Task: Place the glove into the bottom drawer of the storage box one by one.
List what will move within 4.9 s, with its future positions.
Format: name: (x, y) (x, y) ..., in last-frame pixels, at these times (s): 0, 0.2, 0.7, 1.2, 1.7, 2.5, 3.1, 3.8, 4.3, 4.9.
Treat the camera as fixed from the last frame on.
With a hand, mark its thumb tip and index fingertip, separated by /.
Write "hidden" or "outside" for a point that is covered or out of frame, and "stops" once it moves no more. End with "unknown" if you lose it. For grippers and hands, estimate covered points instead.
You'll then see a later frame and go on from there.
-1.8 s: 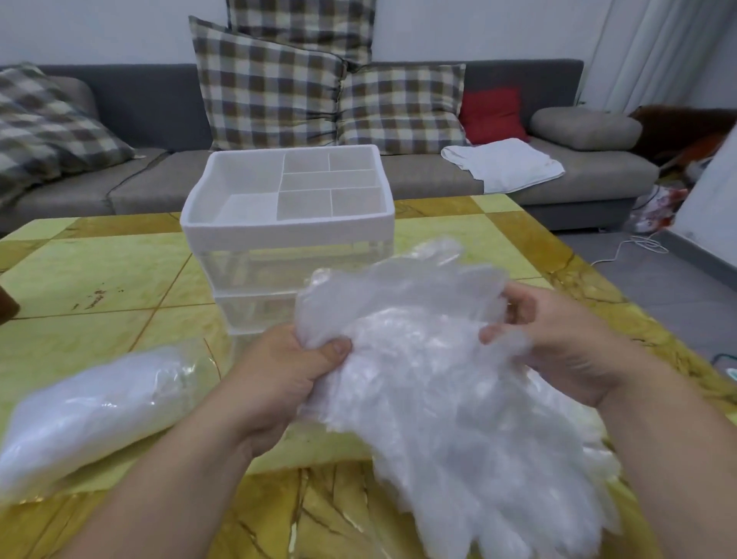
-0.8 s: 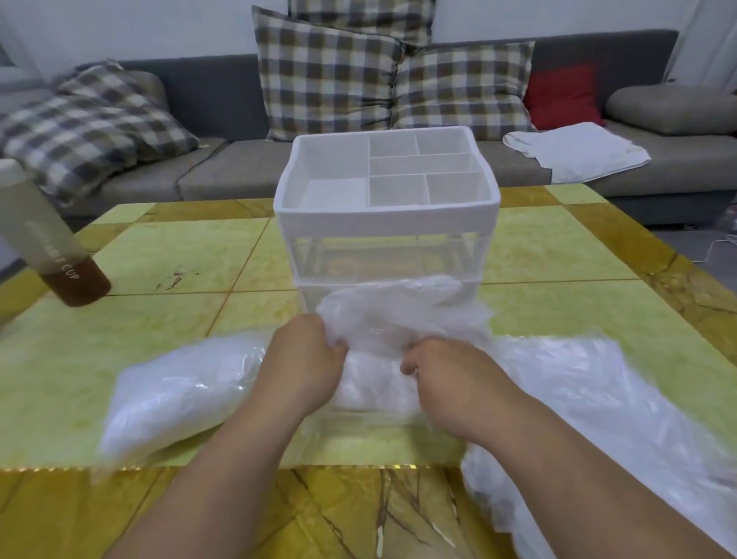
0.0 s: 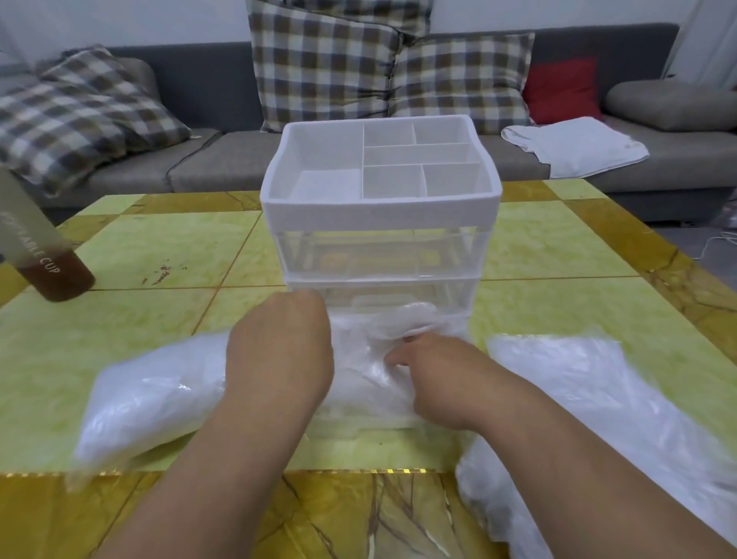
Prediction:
clear plastic glove: (374, 357) (391, 338) (383, 356) (385, 364) (389, 368) (387, 369) (371, 372) stops
clear plastic glove: hidden hidden hidden hidden hidden hidden (619, 470) (619, 470) (613, 459) (628, 425)
left hand: (314, 334)/(309, 331) (379, 358)/(403, 357) (392, 361)/(379, 327) (404, 397)/(374, 336) (410, 401)/(376, 335) (336, 396)/(345, 367) (552, 399)/(556, 380) (540, 455)/(538, 474) (539, 461)/(538, 477) (585, 373)/(557, 317)
right hand: (426, 386)/(391, 377) (420, 382)/(377, 366) (409, 382)/(389, 365) (414, 382)/(411, 351) (436, 387)/(438, 402) (435, 387)/(399, 382) (669, 380)/(658, 386) (607, 359)/(614, 333) (596, 368)/(635, 380) (616, 346)/(623, 345)

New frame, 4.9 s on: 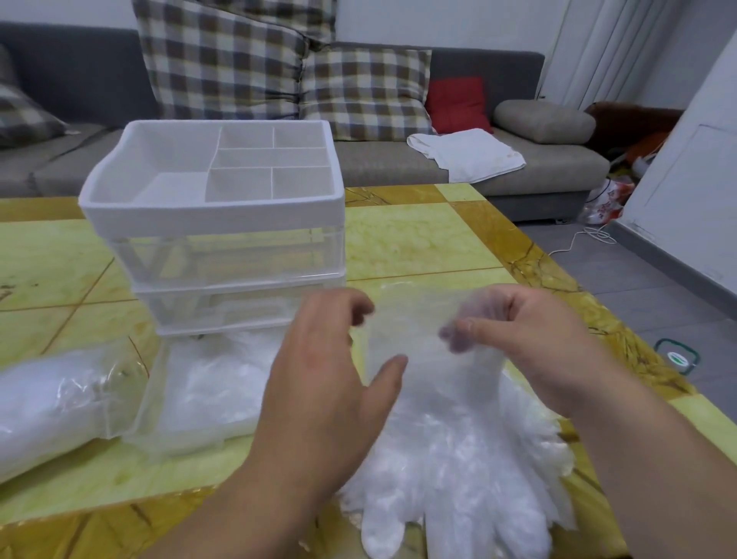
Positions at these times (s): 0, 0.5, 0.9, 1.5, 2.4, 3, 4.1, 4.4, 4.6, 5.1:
clear plastic glove: (438, 398) (398, 412) (400, 399) (390, 418) (378, 420) (378, 415) (341, 401) (338, 412) (358, 398) (321, 418)
left hand: (410, 356)/(382, 308) (374, 343)/(377, 343) (367, 336)/(370, 326) (376, 339)/(372, 332) (374, 336)/(364, 347) (328, 303)/(346, 312) (325, 288)/(344, 312) (318, 281)/(335, 302) (309, 294)/(322, 316) (324, 344)/(313, 310)
right hand: (448, 329)/(455, 328) (441, 351)/(438, 307) (464, 274)/(434, 340) (431, 334)/(427, 329) (434, 333)/(408, 321) (445, 344)/(411, 322) (405, 352)/(403, 345) (407, 350)/(390, 341) (407, 322)/(393, 324) (352, 333)/(343, 344)

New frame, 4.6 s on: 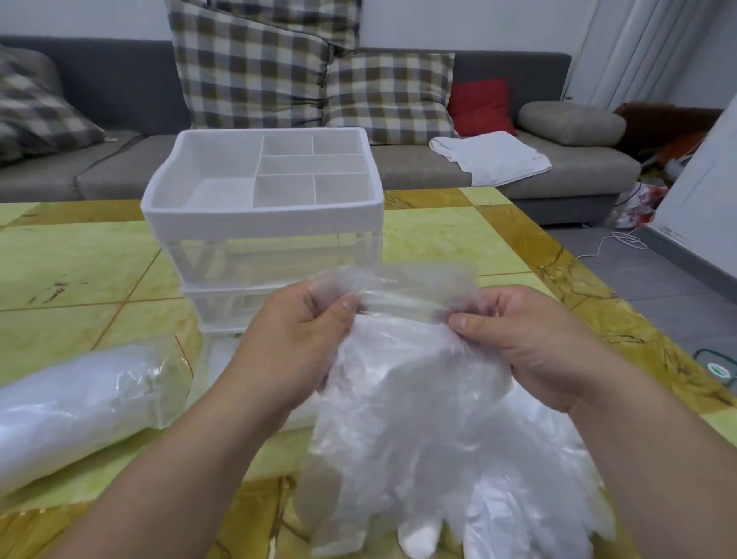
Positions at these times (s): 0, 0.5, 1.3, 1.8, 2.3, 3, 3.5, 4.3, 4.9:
clear plastic glove: (403, 398) (377, 415) (285, 352) (279, 367) (287, 381) (297, 372) stops
left hand: (350, 296)/(362, 317) (367, 345)/(354, 312) (248, 331)/(239, 351) (217, 363)/(225, 366) (258, 339)/(274, 326) (315, 406)/(300, 345) (312, 404)/(293, 337) (314, 407)/(295, 342) (312, 404)/(293, 351)
right hand: (445, 326)/(431, 327) (392, 335)/(384, 346) (314, 358)/(302, 362) (324, 386)/(297, 382) (306, 387)/(283, 362) (308, 381)/(313, 372) (333, 371)/(301, 382) (345, 397)/(333, 404) (318, 365)/(328, 377)

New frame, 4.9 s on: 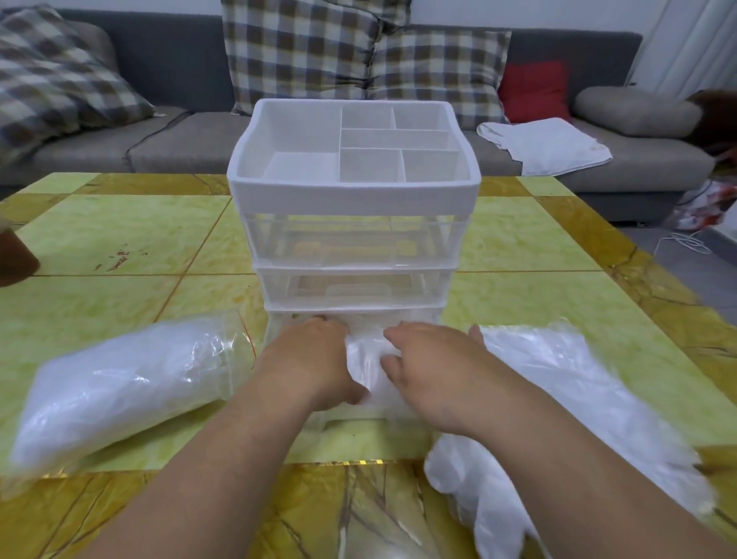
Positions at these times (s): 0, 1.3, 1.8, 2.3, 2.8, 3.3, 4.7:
clear plastic glove: (368, 360) (353, 364) stops
clear plastic glove: (582, 403) (582, 403) (622, 450) (700, 448) hidden outside (535, 401)
left hand: (374, 392)/(350, 336) (552, 468)/(564, 421) (544, 468)/(557, 425) (560, 460)/(562, 425) (563, 370)/(520, 297) (507, 296)/(507, 328) (452, 370)/(449, 305)
right hand: (388, 354)/(398, 367) (575, 346)/(576, 321) (553, 355)/(545, 345) (571, 354)/(574, 359) (628, 322)/(642, 307) (583, 344)/(579, 303) (490, 306)/(487, 329)

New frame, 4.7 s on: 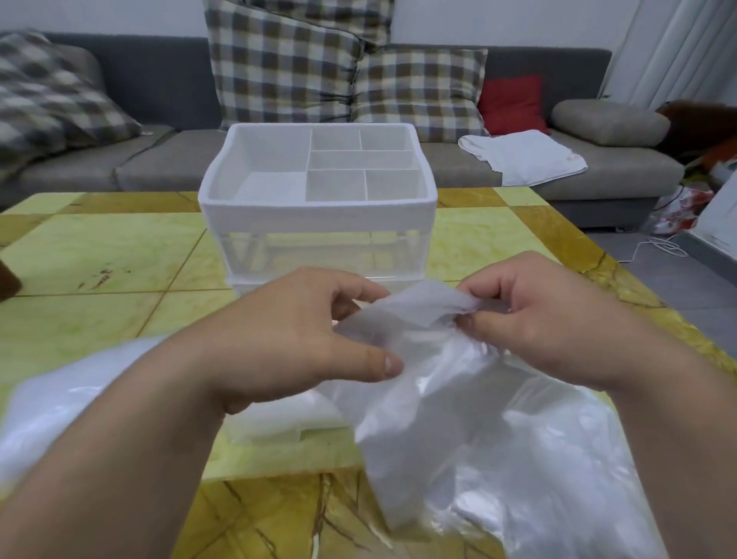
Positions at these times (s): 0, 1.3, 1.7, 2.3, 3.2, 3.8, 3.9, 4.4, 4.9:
clear plastic glove: (426, 398) (322, 356) (312, 364) (317, 362) (321, 366) (334, 371) (335, 371) (337, 369) (349, 367)
left hand: (407, 376)/(410, 315) (282, 338)/(275, 358) (244, 359)/(259, 359) (244, 362)/(263, 363) (282, 362)/(304, 358) (330, 388)/(336, 336) (340, 394)/(339, 343) (344, 400)/(341, 337) (344, 401)/(339, 330)
right hand: (450, 314)/(446, 336) (349, 376)/(354, 397) (369, 379)/(359, 395) (335, 387)/(375, 411) (361, 385)/(330, 371) (363, 379)/(349, 386) (369, 369)/(365, 381) (358, 371)/(349, 365) (399, 415)/(395, 430)

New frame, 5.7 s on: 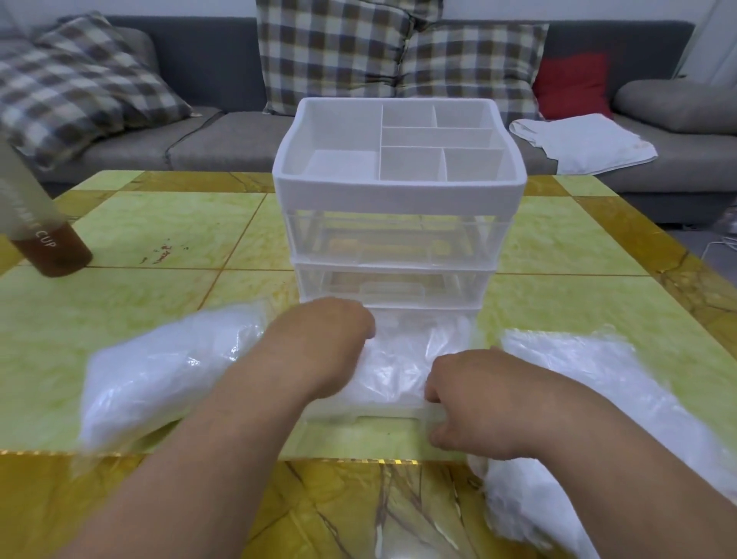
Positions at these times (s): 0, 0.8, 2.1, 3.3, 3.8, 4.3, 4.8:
clear plastic glove: (616, 392) (616, 392) (616, 392) outside (676, 440) (617, 445) (631, 445)
left hand: (344, 334)/(373, 313) (340, 345)/(361, 333) (587, 449)/(568, 421) (607, 355)/(522, 298) (565, 346)/(570, 358) (531, 336)/(542, 349) (528, 325)/(542, 321)
right hand: (438, 415)/(461, 413) (433, 425)/(463, 422) (641, 356)/(638, 334) (692, 328)/(650, 319) (637, 317)/(606, 322) (603, 397)/(585, 356) (614, 355)/(586, 300)

